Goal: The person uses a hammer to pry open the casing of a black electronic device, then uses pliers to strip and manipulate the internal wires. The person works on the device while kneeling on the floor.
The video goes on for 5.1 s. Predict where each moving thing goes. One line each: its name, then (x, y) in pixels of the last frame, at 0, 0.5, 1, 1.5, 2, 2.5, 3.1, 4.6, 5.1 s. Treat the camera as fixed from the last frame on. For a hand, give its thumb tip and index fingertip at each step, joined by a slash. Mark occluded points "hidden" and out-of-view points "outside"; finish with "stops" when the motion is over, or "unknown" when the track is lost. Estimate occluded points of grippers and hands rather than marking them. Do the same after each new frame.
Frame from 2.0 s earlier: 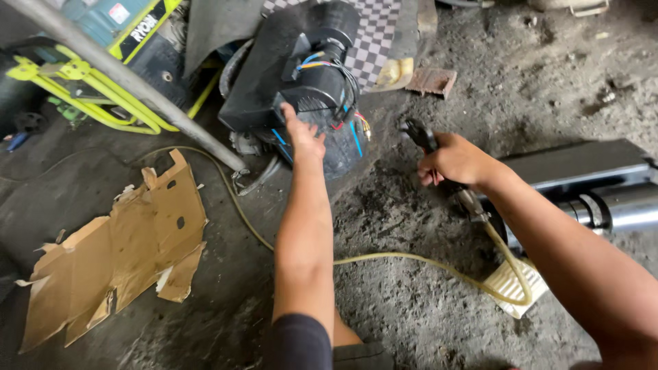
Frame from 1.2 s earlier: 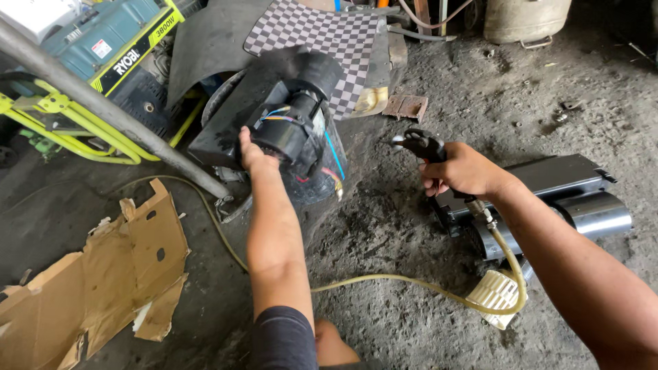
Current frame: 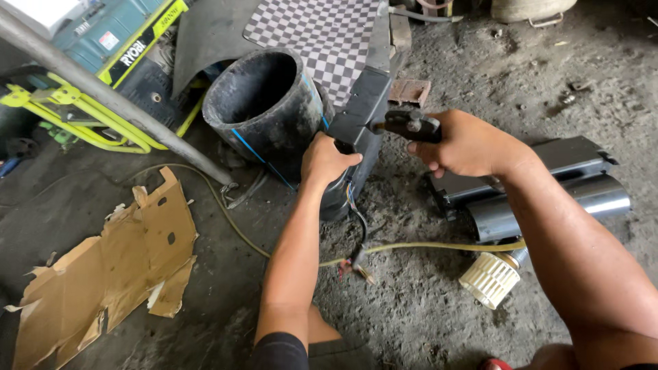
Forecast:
black blower housing with wires: (355, 139) (367, 151) (359, 156) (360, 161) (356, 155) (353, 157) (350, 157) (359, 157) (358, 159)
black air blow gun with yellow hose: (416, 127) (446, 108) (419, 117) (391, 149) (383, 168) (381, 168) (385, 173) (418, 118) (418, 132)
left hand: (359, 159)/(342, 137) (372, 169)/(356, 150) (356, 167)/(346, 151) (357, 162)/(348, 152) (357, 154)/(345, 153) (355, 150)/(340, 151) (352, 152)/(339, 152) (347, 162)/(335, 159) (344, 164)/(334, 160)
right hand: (413, 150)/(422, 155) (437, 126)/(447, 134) (414, 138)/(424, 146) (390, 170)/(397, 170) (382, 187)/(387, 186) (381, 189)/(381, 186) (385, 191)/(396, 191) (412, 135)/(421, 146) (413, 147)/(420, 156)

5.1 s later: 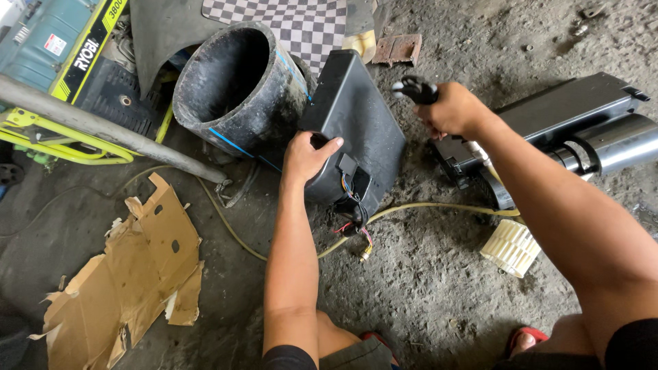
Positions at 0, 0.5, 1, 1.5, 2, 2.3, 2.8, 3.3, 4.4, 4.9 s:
black air blow gun with yellow hose: (422, 92) (397, 102) (391, 112) (386, 117) (388, 124) (386, 134) (392, 112) (389, 125) (390, 129) (398, 114)
right hand: (418, 111)/(426, 120) (396, 125)/(406, 129) (391, 136)/(404, 139) (389, 142)/(406, 145) (391, 147)/(409, 150) (388, 155)/(409, 158) (393, 136)/(407, 140) (390, 148)/(410, 153) (393, 150)/(407, 153) (399, 135)/(414, 142)

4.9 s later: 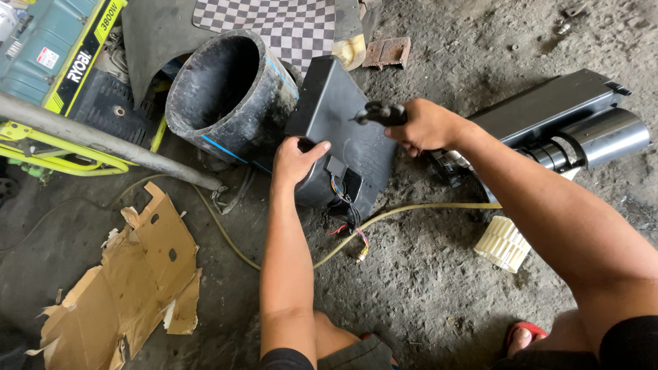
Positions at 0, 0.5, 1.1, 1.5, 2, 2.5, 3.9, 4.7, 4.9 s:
black air blow gun with yellow hose: (388, 114) (404, 110) (395, 111) (395, 117) (407, 123) (406, 123) (393, 137) (402, 135) (396, 138)
right hand: (389, 135)/(404, 141) (404, 128)/(417, 139) (396, 132)/(410, 142) (395, 137)/(411, 144) (407, 139)/(420, 146) (406, 139)/(418, 148) (394, 152)/(407, 161) (408, 156)/(417, 165) (398, 152)/(409, 162)

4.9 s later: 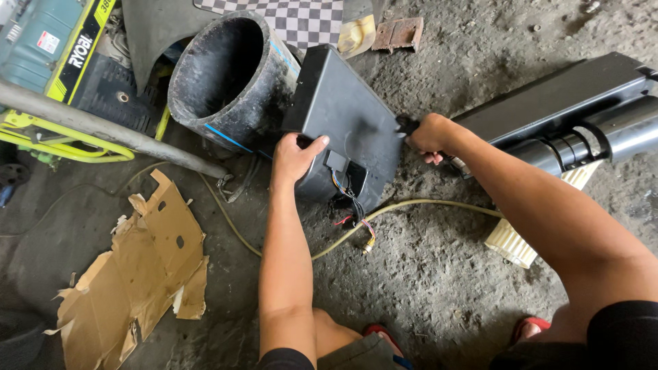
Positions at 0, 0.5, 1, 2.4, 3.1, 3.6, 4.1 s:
black blower housing with wires: (341, 131) (343, 125) (342, 129) (333, 140) stops
black air blow gun with yellow hose: (408, 126) (389, 137) (394, 148) (380, 150) (377, 153) (373, 157) (366, 165)
left hand: (325, 141)/(317, 136) (332, 132)/(319, 135) (331, 135)/(319, 136) (318, 122)/(303, 129) stops
right hand: (410, 141)/(422, 152) (392, 154)/(405, 160) (397, 164)/(413, 172) (383, 166)/(385, 162) (380, 174)/(380, 170) (375, 177)/(384, 175) (368, 186)/(373, 182)

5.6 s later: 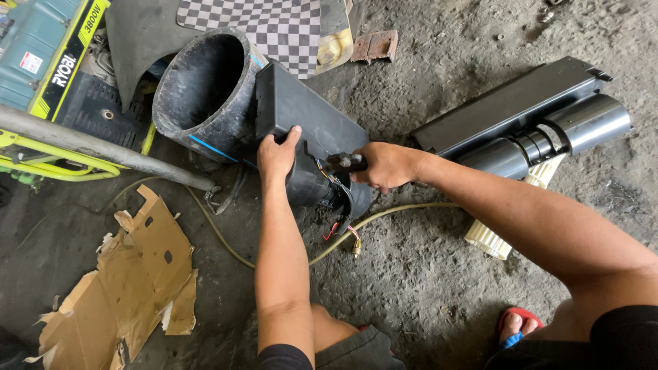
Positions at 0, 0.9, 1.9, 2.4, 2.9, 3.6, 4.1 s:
black air blow gun with yellow hose: (349, 162) (351, 172) (340, 179) (331, 181) (355, 176) stops
right hand: (352, 180)/(362, 180) (352, 189)/(358, 187) (345, 197)/(348, 194) (337, 197)/(337, 188) (361, 191)/(367, 188) (366, 188)/(366, 177) (365, 190)/(369, 181)

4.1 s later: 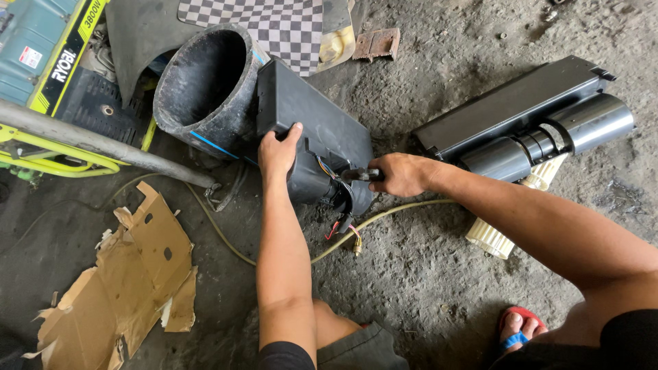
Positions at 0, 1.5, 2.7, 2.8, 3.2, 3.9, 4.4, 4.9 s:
black blower housing with wires: (315, 143) (311, 143) (314, 146) (312, 145) (314, 150) (355, 193) (357, 200) (360, 205)
black air blow gun with yellow hose: (363, 175) (360, 166) (353, 172) (352, 174) (340, 174) (375, 174) (388, 177) (387, 180)
left hand: (300, 125)/(284, 133) (288, 143)/(276, 146) (292, 147)/(280, 150) (292, 146)/(279, 150) (297, 143)/(279, 153) (309, 199)/(309, 203) (316, 209)/(313, 231) (392, 274)/(386, 263)
right hand: (370, 188)/(374, 178) (362, 181)/(372, 176) (356, 187)/(365, 178) (355, 190)/(363, 180) (340, 197)/(356, 182) (372, 192)/(400, 195) (386, 195)/(418, 196) (386, 197)/(421, 199)

